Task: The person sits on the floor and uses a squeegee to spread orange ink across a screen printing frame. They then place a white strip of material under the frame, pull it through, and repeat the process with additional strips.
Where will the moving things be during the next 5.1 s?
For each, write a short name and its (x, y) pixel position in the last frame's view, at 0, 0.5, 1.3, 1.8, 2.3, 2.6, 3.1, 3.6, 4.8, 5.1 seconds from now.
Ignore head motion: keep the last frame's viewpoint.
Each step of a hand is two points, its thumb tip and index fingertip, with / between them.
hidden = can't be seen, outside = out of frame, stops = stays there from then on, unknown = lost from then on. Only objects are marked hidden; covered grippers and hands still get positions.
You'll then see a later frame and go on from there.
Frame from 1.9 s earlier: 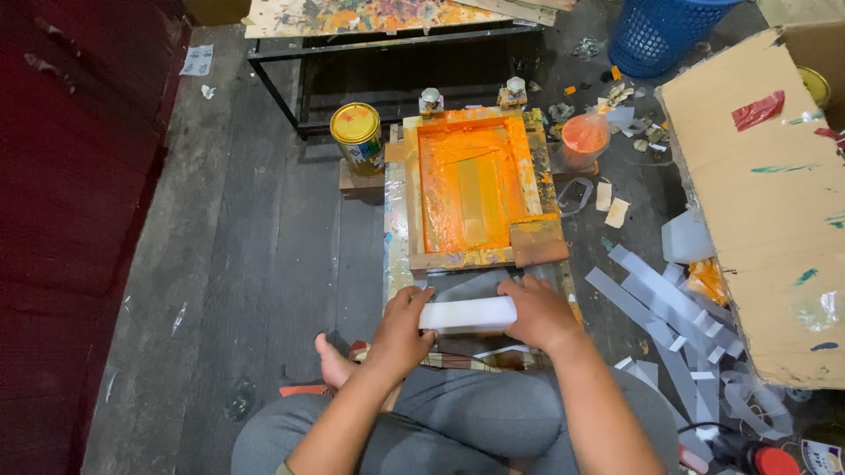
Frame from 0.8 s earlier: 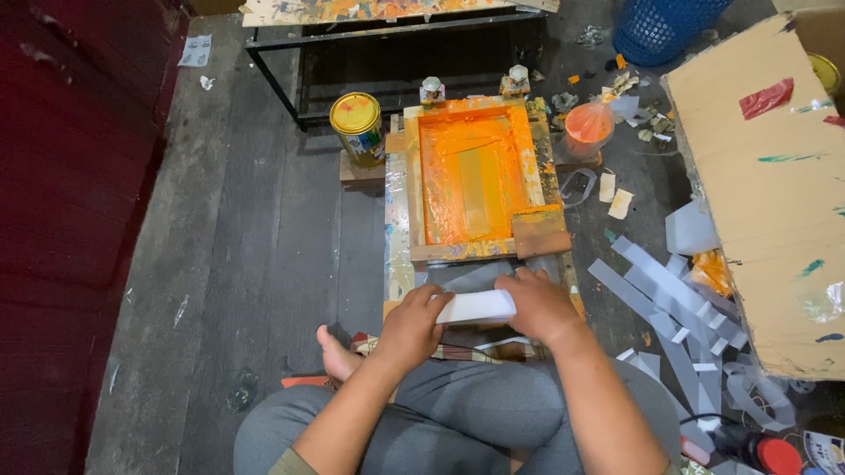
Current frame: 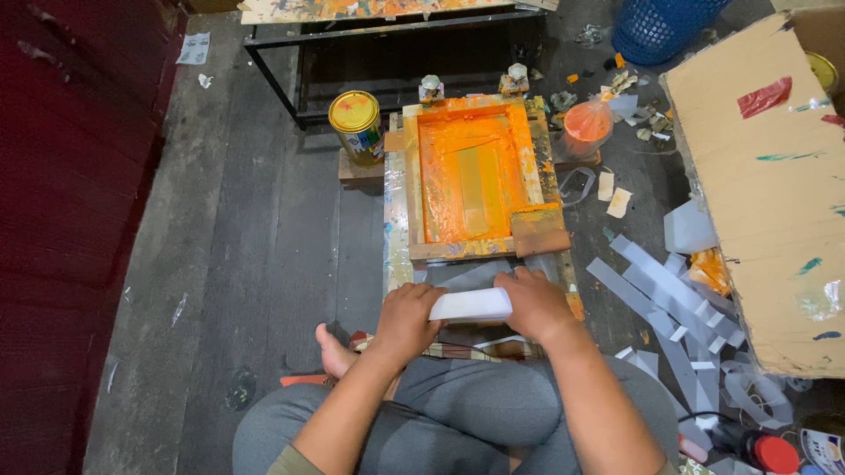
single translucent white strip: hidden hidden hidden hidden (467, 292) (471, 297) (475, 286) (506, 273) (515, 296) (512, 293)
left hand: (438, 321)/(445, 292) (425, 326)/(427, 286) (433, 316)/(435, 285) (427, 302)/(422, 264) (399, 299)/(396, 276) (400, 306)/(394, 283) (398, 298)/(396, 283) (435, 281)/(436, 274) (446, 306)/(445, 298) (439, 303)/(441, 295)
right hand: (512, 317)/(498, 288) (509, 315)/(501, 285) (495, 321)/(491, 285) (492, 309)/(488, 285) (520, 287)/(514, 259) (543, 287)/(544, 263) (590, 268)/(525, 250) (499, 273)/(482, 253) (469, 297)/(450, 289) (475, 293)/(458, 287)

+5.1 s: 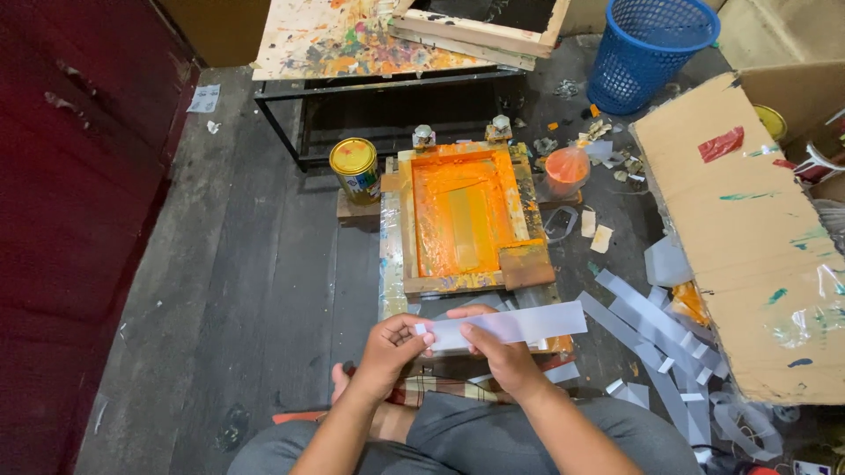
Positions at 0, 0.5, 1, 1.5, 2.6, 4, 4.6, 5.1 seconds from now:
single translucent white strip: (500, 326) (490, 326) (476, 319) (444, 311) (420, 312) (415, 331) (444, 310) (449, 305)
left hand: (432, 336)/(433, 328) (419, 330)/(421, 322) (402, 319)/(405, 313) (371, 305)/(373, 296) (389, 319)/(408, 285) (420, 322)/(432, 321) (395, 309)/(404, 309) (384, 308)/(384, 300)
right hand: (465, 325)/(449, 320) (477, 318)/(462, 312) (485, 312)/(474, 298) (491, 311)/(480, 294) (494, 311)/(483, 297) (483, 318)/(469, 308) (513, 307)/(502, 290) (516, 303)/(511, 290)

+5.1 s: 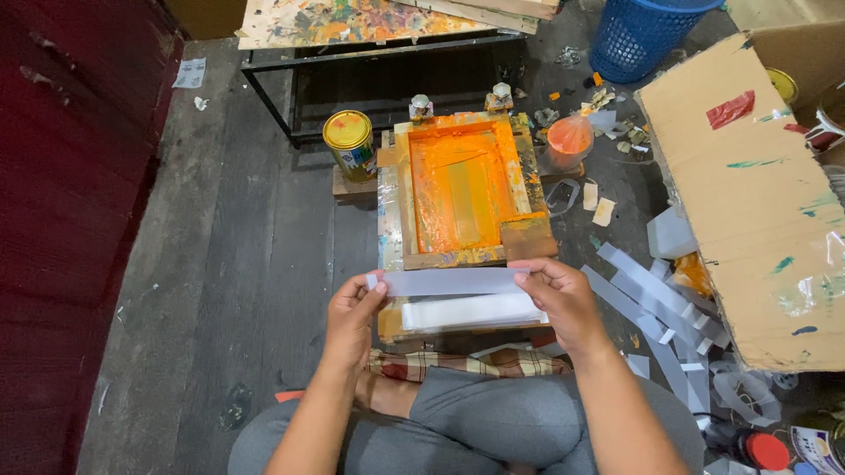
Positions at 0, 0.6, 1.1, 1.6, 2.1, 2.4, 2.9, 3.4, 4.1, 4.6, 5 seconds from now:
single translucent white strip: (449, 281) (456, 274) (461, 275) (485, 291) (506, 311) (510, 311) (495, 309) (469, 305) (433, 296) (419, 294) (416, 292)
left hand: (382, 286)/(382, 277) (376, 297)/(383, 279) (393, 293)/(386, 284) (414, 305)/(398, 303) (445, 325)/(427, 323) (444, 324)/(425, 323) (426, 314)/(408, 314) (399, 301)/(380, 300) (367, 296)/(348, 294) (353, 295)/(333, 294) (352, 290)/(330, 291)
right hand: (517, 278)/(512, 264) (525, 275)/(522, 267) (522, 274)/(532, 249) (483, 299)/(474, 269) (454, 322)/(440, 303) (458, 317)/(444, 302) (467, 304)/(454, 289) (478, 299)/(465, 285) (483, 295)/(470, 281) stops

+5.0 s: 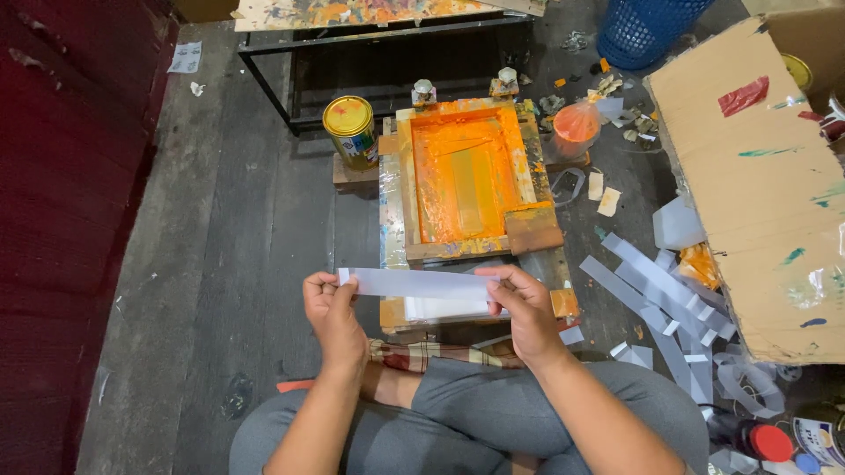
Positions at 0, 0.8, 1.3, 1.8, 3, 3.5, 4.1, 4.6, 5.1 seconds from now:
single translucent white strip: (419, 284) (398, 306) (386, 293) (392, 298) (431, 265) (469, 257) (470, 286) (478, 311) (481, 328)
left hand: (354, 281)/(331, 282) (427, 303)/(436, 276) (453, 315)/(454, 302) (438, 300)/(436, 295) (379, 274)/(378, 263) (435, 312)/(432, 298) (463, 342)/(467, 308) (466, 358)/(471, 320) (471, 374)/(474, 335)
right hand: (492, 284)/(478, 269) (471, 297)/(459, 285) (452, 325)/(440, 301) (465, 321)/(446, 293) (495, 276)/(494, 275) (495, 230)/(493, 224) (498, 239)/(501, 191) (508, 257)/(503, 202) (509, 243)/(500, 211)

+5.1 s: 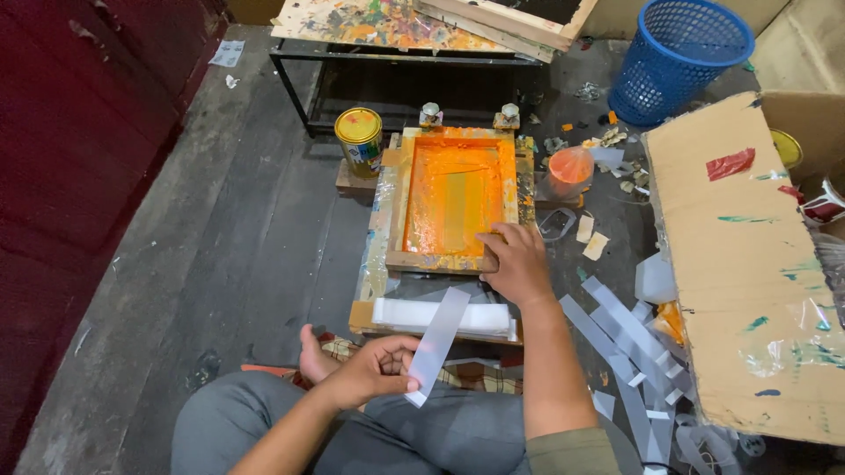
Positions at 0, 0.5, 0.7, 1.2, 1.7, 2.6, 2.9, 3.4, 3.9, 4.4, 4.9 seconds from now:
single translucent white strip: (437, 344) (446, 311) (455, 303) (444, 267) (437, 243) (450, 249) (448, 250) (450, 249) (450, 251) (444, 274) (444, 274)
orange-inked wooden screen printing frame: (456, 199) (456, 181) (457, 186) (459, 168) (457, 163) (456, 165) (456, 166) (455, 166) (455, 168) (453, 188) (453, 200)
wooden squeegee: (499, 251) (517, 220) (515, 228) (526, 193) (522, 184) (521, 189) (521, 190) (520, 190) (518, 195) (510, 233) (500, 253)
left hand: (417, 386)/(430, 350) (436, 349)/(439, 312) (447, 337)/(454, 307) (443, 290)/(443, 265) (435, 267)/(420, 246) (458, 307)/(445, 282) (458, 308)/(447, 281) (458, 309)/(448, 281) (457, 309)/(449, 280) (374, 297)/(376, 277) (368, 292)/(368, 274)
right hand: (484, 269)/(480, 237) (499, 236)/(496, 210) (490, 250)/(493, 219) (498, 212)/(510, 188) (500, 206)/(552, 177) (502, 209)/(539, 183) (502, 209)/(537, 183) (501, 210)/(535, 183) (498, 213)/(540, 181) (489, 257)/(519, 215) (483, 272)/(497, 232)

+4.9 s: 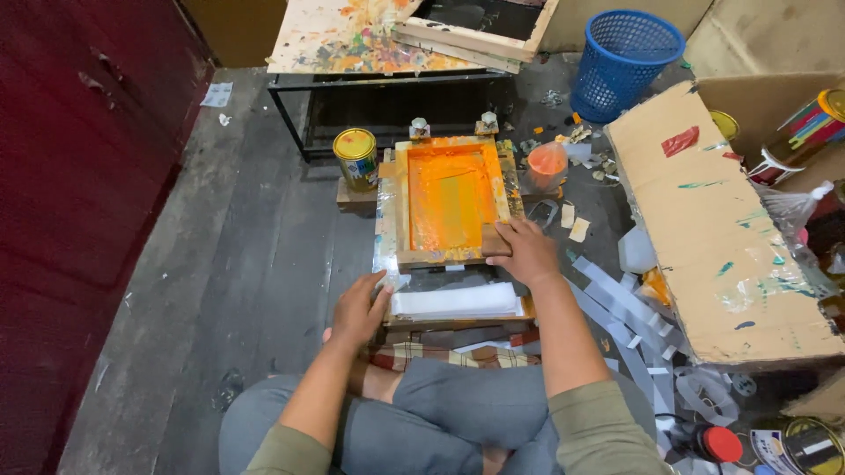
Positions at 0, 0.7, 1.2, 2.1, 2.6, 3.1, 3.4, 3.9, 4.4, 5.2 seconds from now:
wooden squeegee: (502, 239) (461, 183) (449, 204) (449, 186) (450, 214) (451, 238) (447, 214) (442, 195) (449, 245) (441, 190)
left hand: (389, 287)/(385, 273) (404, 273)/(405, 253) (406, 267)/(405, 253) (404, 264)/(404, 254) (404, 266)/(405, 255) (403, 270)/(403, 260) (404, 266)/(404, 257) (400, 263)/(405, 254) (400, 277)/(400, 266) (406, 263)/(400, 251)
right hand: (488, 260)/(495, 224) (467, 191)/(454, 182) (460, 211)/(440, 196) (454, 191)/(443, 186) (459, 223)/(445, 211) (457, 245)/(443, 238) (457, 217)/(443, 220) (441, 204)/(434, 190) (455, 255)/(443, 244) (447, 194)/(437, 191)

